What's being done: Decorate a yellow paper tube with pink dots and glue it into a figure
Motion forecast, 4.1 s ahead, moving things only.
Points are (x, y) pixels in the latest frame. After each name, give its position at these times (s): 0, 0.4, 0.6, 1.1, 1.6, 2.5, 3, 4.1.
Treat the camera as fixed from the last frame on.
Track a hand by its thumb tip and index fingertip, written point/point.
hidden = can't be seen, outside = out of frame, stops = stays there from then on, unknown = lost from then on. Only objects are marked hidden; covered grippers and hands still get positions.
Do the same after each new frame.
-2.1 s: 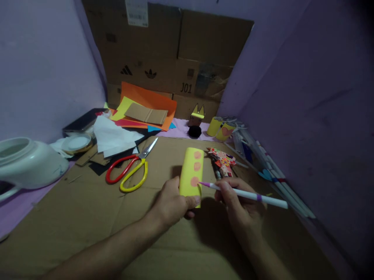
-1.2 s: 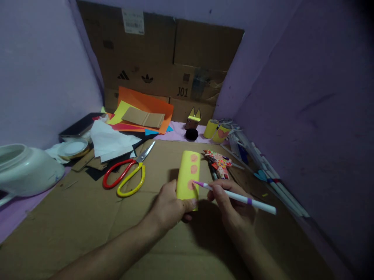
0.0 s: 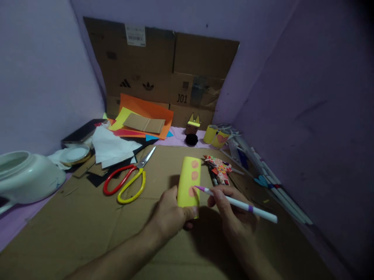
white marker with pink tip: (236, 202) (231, 202) (231, 202) (230, 202) (228, 205) (233, 203) (235, 203) (238, 204)
right hand: (215, 191)/(210, 197) (212, 190)/(206, 199) (210, 191)/(204, 200) (209, 192)/(203, 201) (207, 195)/(202, 203) (213, 194)/(210, 207) (215, 192)/(212, 205) (216, 192)/(212, 202)

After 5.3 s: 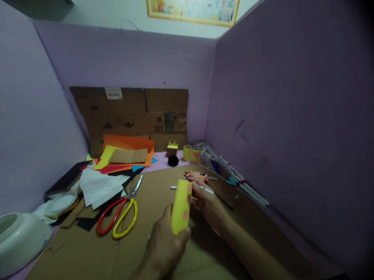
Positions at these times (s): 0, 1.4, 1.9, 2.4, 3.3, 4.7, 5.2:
yellow paper tube: (182, 208) (173, 206) (176, 210) stops
white marker with pink tip: (202, 188) (186, 183) (189, 185) (196, 178) (203, 184) (196, 185) (197, 184)
right hand: (192, 180)/(188, 178) (176, 182)/(175, 180) (177, 187)/(176, 181) (185, 175)/(183, 172) (190, 180)/(186, 188) (184, 183)/(180, 185) (185, 183)/(182, 187)

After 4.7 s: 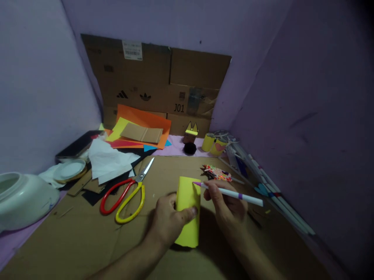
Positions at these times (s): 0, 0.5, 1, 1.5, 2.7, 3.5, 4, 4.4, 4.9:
right hand: (210, 185)/(202, 186) (210, 184)/(204, 188) (211, 183)/(204, 189) (214, 181)/(208, 188) (212, 182)/(205, 187) (214, 183)/(208, 186) (217, 182)/(209, 186) (214, 183)/(207, 185) (211, 184)/(205, 185)

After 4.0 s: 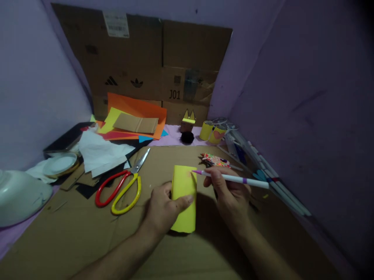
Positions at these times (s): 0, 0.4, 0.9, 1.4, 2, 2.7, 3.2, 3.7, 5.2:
white marker with pink tip: (230, 178) (229, 180) (226, 182) (223, 182) (223, 181) (225, 181) (224, 181) (225, 180) (228, 179)
right hand: (214, 172)/(206, 176) (211, 173)/(204, 176) (208, 174)/(201, 176) (206, 176)/(200, 179) (206, 175)/(200, 177) (208, 173)/(202, 178) (207, 174)/(201, 178) (209, 173)/(202, 178) (212, 172)/(204, 178)

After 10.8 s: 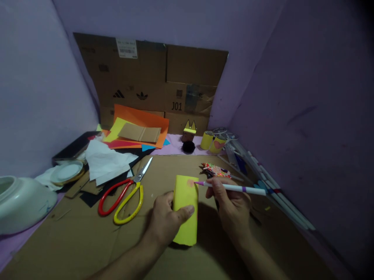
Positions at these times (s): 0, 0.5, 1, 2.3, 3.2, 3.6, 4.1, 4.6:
right hand: (214, 179)/(208, 187) (212, 181)/(206, 191) (212, 181)/(206, 191) (214, 180)/(208, 189) (210, 181)/(203, 186) (209, 182)/(202, 185) (208, 184)/(202, 189) (211, 182)/(204, 190)

